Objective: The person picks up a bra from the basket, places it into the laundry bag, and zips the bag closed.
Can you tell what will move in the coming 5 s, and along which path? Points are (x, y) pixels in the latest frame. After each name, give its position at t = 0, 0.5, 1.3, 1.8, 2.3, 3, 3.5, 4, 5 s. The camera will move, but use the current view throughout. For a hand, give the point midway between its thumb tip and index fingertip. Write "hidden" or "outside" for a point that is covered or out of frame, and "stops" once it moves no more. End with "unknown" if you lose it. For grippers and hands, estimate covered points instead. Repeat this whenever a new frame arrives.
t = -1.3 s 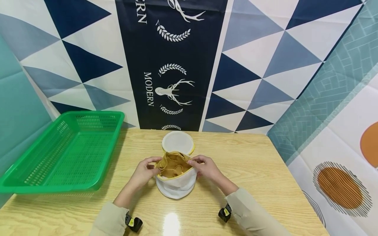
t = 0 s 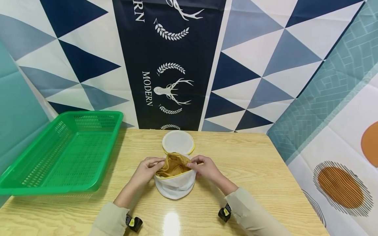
left hand: (170, 161) (171, 166) (174, 165) (174, 168) (180, 168) (178, 171) stops

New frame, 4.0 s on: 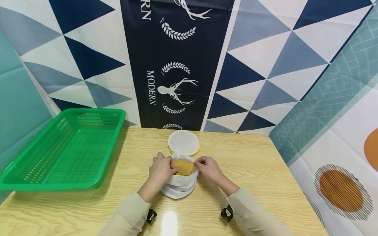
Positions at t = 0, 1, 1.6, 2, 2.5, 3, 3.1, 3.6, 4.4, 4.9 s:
mustard yellow bra: (184, 167) (183, 167) (180, 168) (177, 167) (176, 168) (175, 168) (175, 168) (176, 168) (177, 169) (178, 170)
left hand: (181, 171) (181, 171) (178, 164) (172, 164) (171, 166) (170, 166) (171, 166) (174, 164) (176, 169) (174, 172)
right hand: (201, 163) (197, 159) (192, 165) (192, 166) (191, 167) (190, 168) (190, 168) (190, 169) (190, 166) (190, 169)

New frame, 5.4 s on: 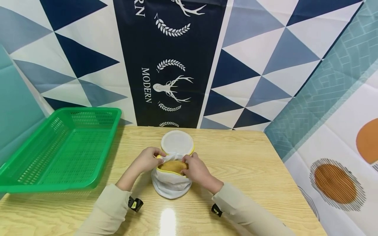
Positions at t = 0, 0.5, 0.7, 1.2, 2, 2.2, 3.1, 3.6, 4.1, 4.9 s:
left hand: (170, 159) (179, 164) (179, 166) (177, 169) (174, 161) (177, 163) (178, 160) (173, 149) (165, 145) (167, 146)
right hand: (188, 169) (188, 168) (189, 164) (199, 154) (196, 152) (197, 151) (200, 149) (203, 147) stops

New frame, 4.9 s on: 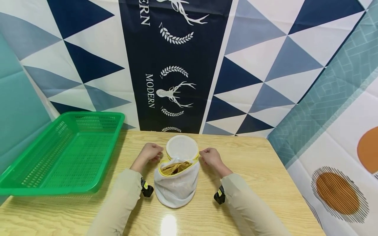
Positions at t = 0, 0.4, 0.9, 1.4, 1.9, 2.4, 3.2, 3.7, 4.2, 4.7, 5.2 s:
right hand: (206, 153) (206, 154) (205, 155) (204, 156) (203, 156) (203, 155) (204, 148) stops

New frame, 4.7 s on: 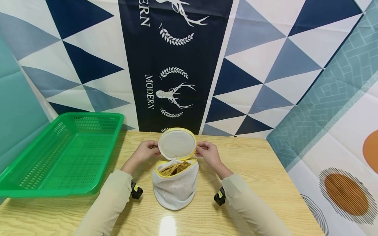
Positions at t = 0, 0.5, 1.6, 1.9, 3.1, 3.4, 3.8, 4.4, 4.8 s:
left hand: (167, 149) (165, 150) (164, 155) (164, 156) (163, 158) (163, 159) (162, 156) (165, 163) (167, 162)
right hand: (202, 146) (202, 148) (203, 153) (203, 155) (202, 159) (203, 158) (203, 157) (203, 152) (199, 156)

